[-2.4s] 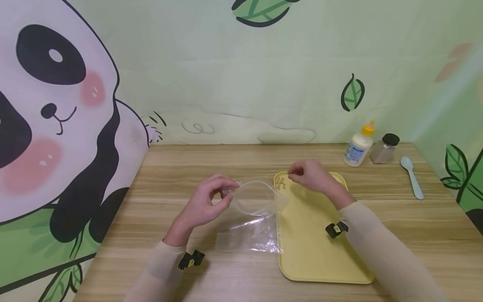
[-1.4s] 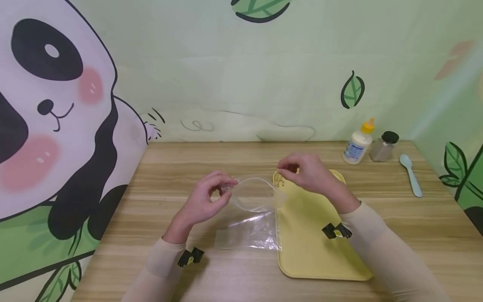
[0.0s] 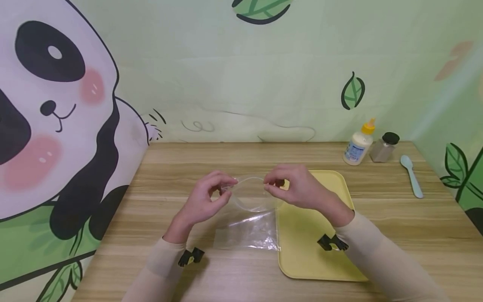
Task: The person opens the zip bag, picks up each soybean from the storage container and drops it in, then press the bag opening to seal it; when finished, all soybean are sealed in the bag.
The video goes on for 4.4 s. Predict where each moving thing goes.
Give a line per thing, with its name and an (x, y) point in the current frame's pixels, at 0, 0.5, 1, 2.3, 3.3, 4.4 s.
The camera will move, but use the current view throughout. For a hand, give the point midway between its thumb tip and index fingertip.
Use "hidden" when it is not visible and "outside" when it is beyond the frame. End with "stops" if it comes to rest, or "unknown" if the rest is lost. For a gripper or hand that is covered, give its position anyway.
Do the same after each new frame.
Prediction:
right hand: (261, 185) (262, 183) (265, 177) (277, 176) (277, 183) (278, 184)

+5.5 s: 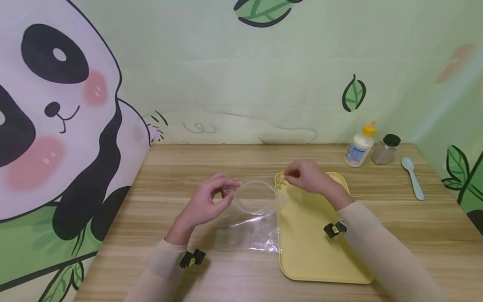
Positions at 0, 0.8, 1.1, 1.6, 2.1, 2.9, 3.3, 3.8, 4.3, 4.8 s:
small yellow soybean: (285, 176) (276, 175) (270, 182) (267, 187) hidden hidden hidden hidden hidden hidden
right hand: (279, 176) (272, 176) (267, 183) (263, 187) (266, 182) (272, 175) (275, 174) (278, 176) (279, 180) (279, 181)

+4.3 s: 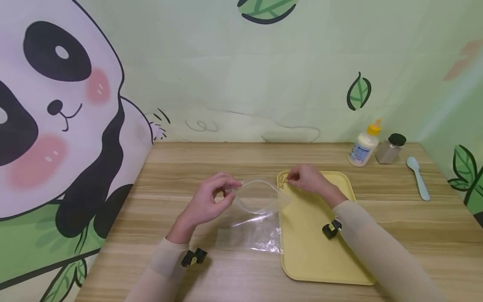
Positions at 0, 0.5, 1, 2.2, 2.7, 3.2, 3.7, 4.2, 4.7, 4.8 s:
small yellow soybean: hidden hidden hidden (286, 183) (287, 177) (287, 171) (282, 169) (277, 173) (271, 182) (270, 184)
right hand: (282, 179) (281, 180) (281, 181) (281, 180) (282, 176) (281, 172) (277, 170) (272, 174) (267, 183) (267, 184)

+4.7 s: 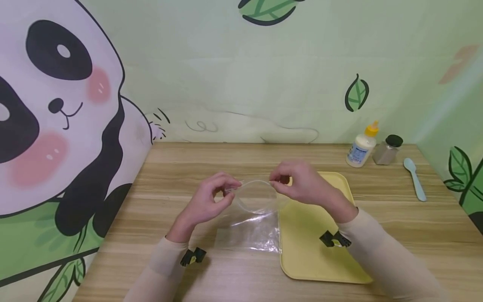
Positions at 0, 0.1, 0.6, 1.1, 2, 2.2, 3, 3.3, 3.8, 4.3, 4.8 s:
right hand: (267, 182) (266, 184) (264, 186) (264, 185) (270, 174) (271, 173) (275, 176) (275, 177) (276, 179) stops

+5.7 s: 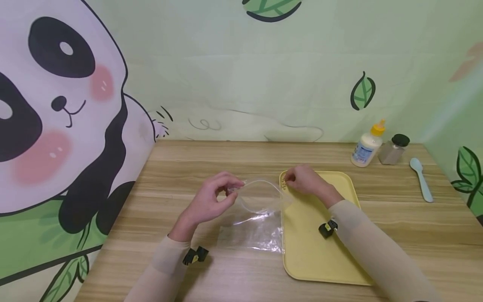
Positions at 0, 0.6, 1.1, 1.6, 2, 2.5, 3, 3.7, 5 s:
small yellow soybean: (285, 182) (287, 174) (284, 170) (277, 172) (270, 179) (266, 184) hidden hidden hidden
right hand: (281, 180) (282, 174) (278, 171) (273, 172) (267, 179) (263, 184) (264, 182) (272, 173) (278, 177)

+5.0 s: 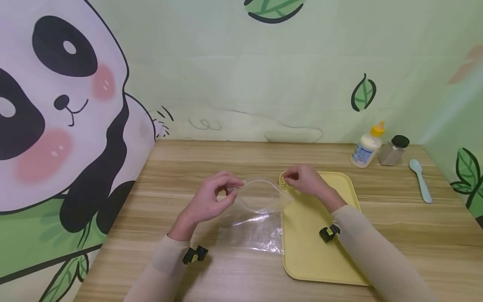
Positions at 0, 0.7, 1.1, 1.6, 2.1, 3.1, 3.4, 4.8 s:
small yellow soybean: hidden hidden hidden hidden (286, 184) (284, 174) (281, 173) (272, 185)
right hand: (279, 177) (279, 181) (279, 183) (279, 184) (280, 182) (279, 176) (277, 175) (268, 184)

